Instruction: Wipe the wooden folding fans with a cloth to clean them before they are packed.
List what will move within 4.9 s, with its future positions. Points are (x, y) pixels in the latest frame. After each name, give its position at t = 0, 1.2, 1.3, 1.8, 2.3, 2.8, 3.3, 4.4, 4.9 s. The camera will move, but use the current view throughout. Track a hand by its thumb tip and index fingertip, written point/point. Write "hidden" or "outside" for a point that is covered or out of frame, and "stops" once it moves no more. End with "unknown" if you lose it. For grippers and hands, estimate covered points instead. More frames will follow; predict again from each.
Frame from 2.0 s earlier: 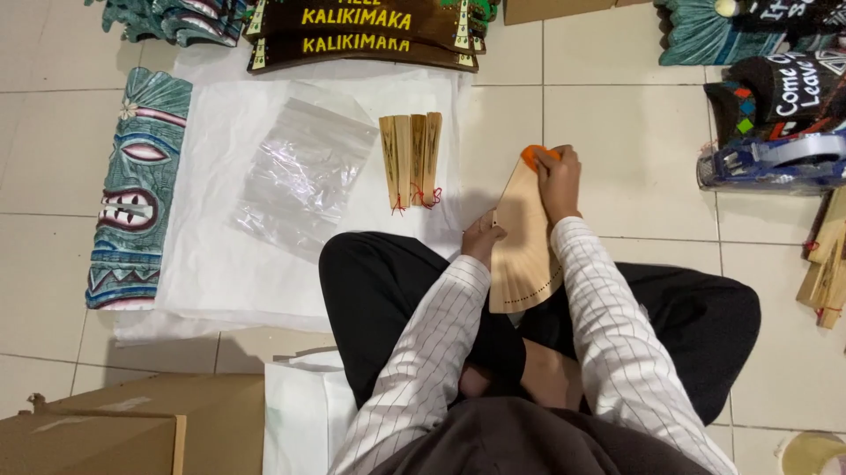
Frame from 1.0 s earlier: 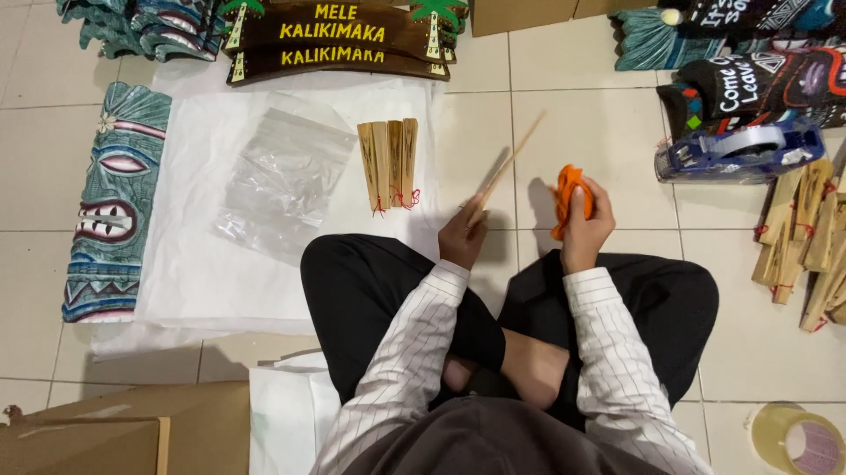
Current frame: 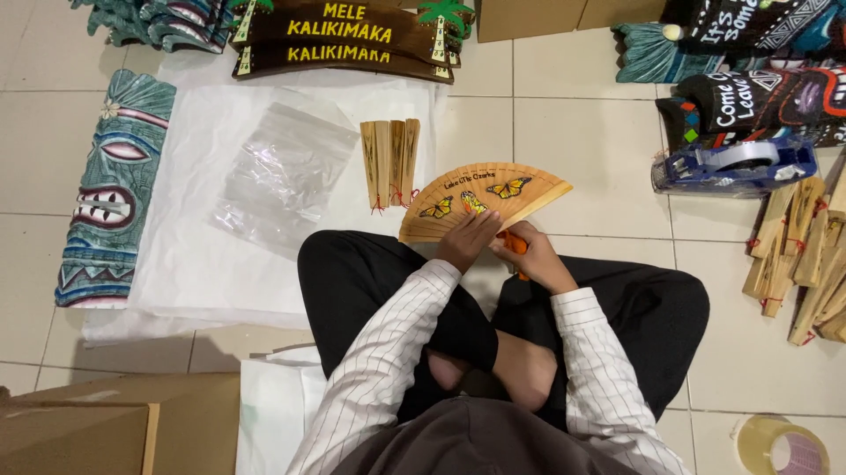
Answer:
wooden folding fan with butterflies: (481, 198) (473, 199) (472, 198) (479, 200) (490, 201) (478, 190) (492, 187) (462, 180) (487, 189)
orange cloth: (517, 247) (500, 245) (498, 244) (534, 248) (505, 256) (510, 256) (505, 254) (545, 238) (526, 245)
left hand: (495, 230)/(503, 219) (491, 227)/(498, 216) (490, 227)/(496, 217) (481, 227)/(492, 213) (477, 248)/(496, 223) (480, 211)/(464, 210) (486, 218)/(475, 212) (474, 218)/(457, 211) (494, 224)/(477, 218)
right hand: (492, 249)/(497, 235) (489, 240)/(497, 235) (488, 241)/(492, 237) (537, 227)/(529, 231) (498, 222)/(503, 234) (495, 224)/(495, 227) (515, 220)/(510, 210) (542, 218)/(548, 218) (520, 236)/(513, 220)

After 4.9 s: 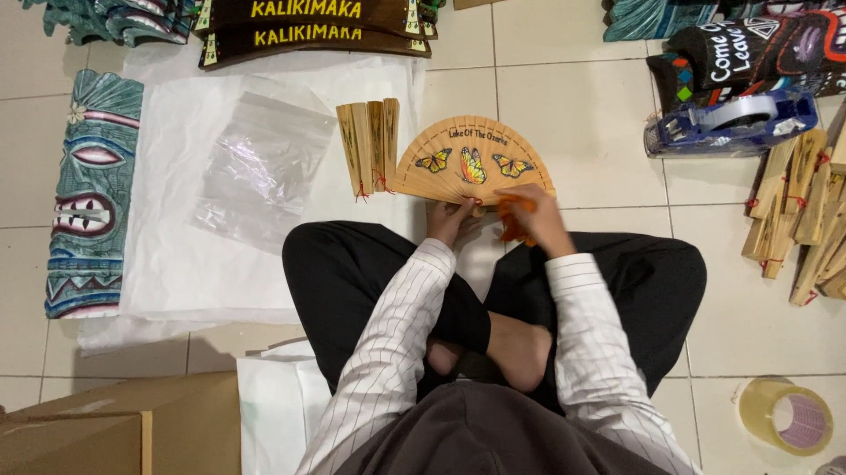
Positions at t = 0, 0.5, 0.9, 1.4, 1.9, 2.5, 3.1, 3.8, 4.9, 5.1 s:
orange cloth: (516, 215) (486, 213) (495, 220) (542, 208) (509, 188) (511, 200) (489, 201) (554, 202) (556, 230) (674, 377)
left hand: (482, 196)/(466, 191) (471, 187)/(469, 194) (465, 187)/(465, 188) (457, 187)/(457, 184) (475, 197)/(460, 191) (472, 195)/(443, 191) (471, 200)/(442, 183) (466, 198)/(439, 188) stops
right hand: (509, 206)/(501, 190) (474, 213)/(476, 201) (484, 218)/(482, 209) (529, 195)/(537, 186) (496, 201)/(504, 182) (495, 209)/(513, 192) (499, 214)/(484, 202) (558, 217)/(555, 198) (564, 182)/(545, 173) (671, 342)/(701, 354)

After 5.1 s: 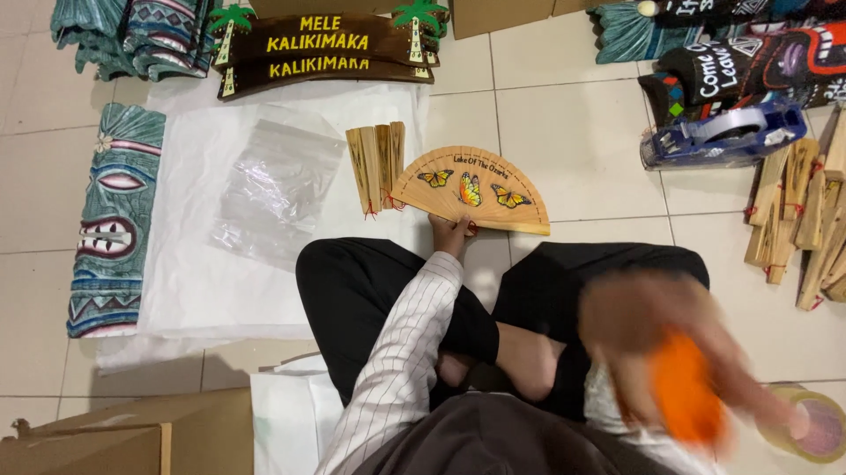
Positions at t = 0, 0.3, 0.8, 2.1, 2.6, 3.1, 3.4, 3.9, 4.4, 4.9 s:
orange cloth: (685, 387) (635, 330) (574, 262) (571, 211) (534, 224) (540, 223) (514, 224) (569, 214) (560, 214) (517, 227)
right hand: (679, 351)/(710, 363) (612, 318)/(599, 307) (548, 210)/(543, 167) (565, 206)/(584, 205) (531, 241)/(524, 215) (541, 234)/(534, 204) (518, 231)/(505, 216) (563, 231)/(559, 216) (560, 227)/(552, 212) (516, 237)/(511, 231)

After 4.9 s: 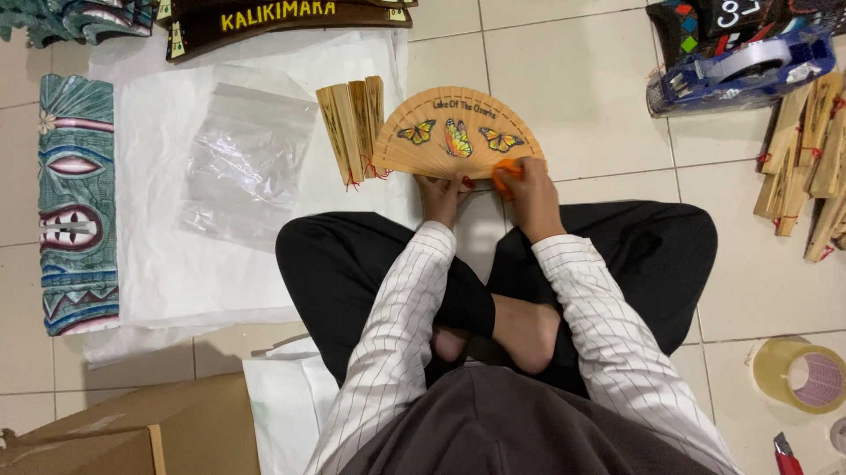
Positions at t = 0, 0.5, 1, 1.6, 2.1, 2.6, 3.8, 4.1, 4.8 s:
wooden folding fan with butterflies: (457, 132) (456, 131) (462, 132) (458, 130) (458, 133) (469, 140) stops
orange cloth: (508, 174) (539, 162) (536, 159) (536, 151) (561, 148) (549, 151) (519, 156) (565, 151) (562, 151)
left hand: (460, 168)/(417, 156) (459, 168)/(413, 158) (464, 168)/(420, 154) (463, 168)/(417, 156) (461, 166)/(421, 154) (472, 175)/(438, 159) stops
right hand: (507, 185)/(502, 179) (545, 180)/(538, 158) (539, 172)/(530, 160) (540, 164)/(528, 154) (560, 162)/(552, 148) (544, 164)/(536, 158) (518, 171)/(509, 164) (557, 161)/(553, 156) (551, 162)/(548, 152)

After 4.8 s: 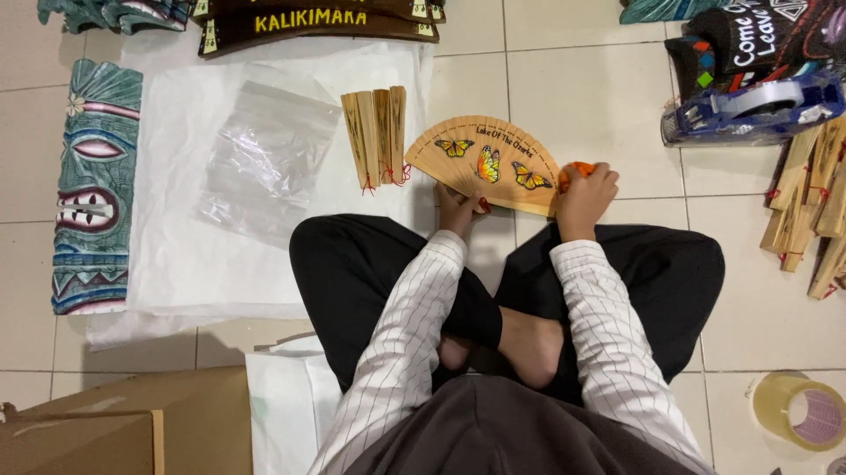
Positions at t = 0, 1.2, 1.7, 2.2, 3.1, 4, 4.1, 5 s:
orange cloth: (576, 174) (536, 166) (573, 150) (578, 150) (533, 175) (504, 184) (524, 175) (575, 160)
left hand: (487, 192)/(453, 174) (485, 192)/(453, 173) (480, 190)/(447, 170) (482, 192)/(449, 176) (498, 216)/(500, 201) (488, 204)/(485, 202) stops
right hand: (565, 184)/(562, 174) (525, 178)/(523, 176) (563, 158)/(562, 156) (582, 163)/(574, 139) (535, 189)/(522, 175) (503, 203)/(497, 192) (517, 191)/(511, 182) (568, 173)/(564, 161)

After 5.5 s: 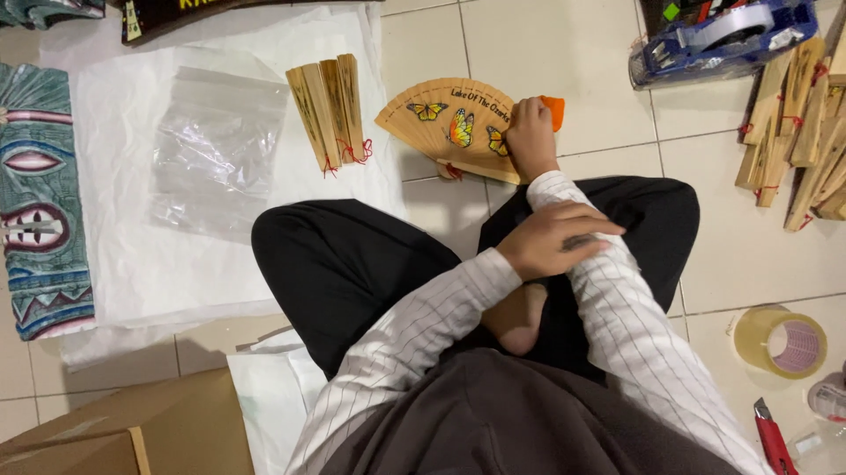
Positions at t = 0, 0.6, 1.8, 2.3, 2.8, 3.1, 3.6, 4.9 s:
orange cloth: (553, 112) (545, 112) (547, 113) (546, 110) (538, 114) (541, 116) (541, 116) (534, 116)
left hand: (603, 242)/(616, 235) (623, 215)/(628, 209) (710, 260)/(774, 270) (421, 168)/(417, 166) (445, 153)/(444, 157) (450, 154)/(439, 151) (453, 152)/(439, 144) (447, 152)/(432, 147)
right hand: (515, 122)/(522, 117) (512, 125)/(520, 121) (518, 119)/(521, 120) (528, 118)/(526, 120) (532, 133)/(530, 109) (534, 133)/(532, 110) (535, 133)/(533, 111) (528, 133)/(521, 122)

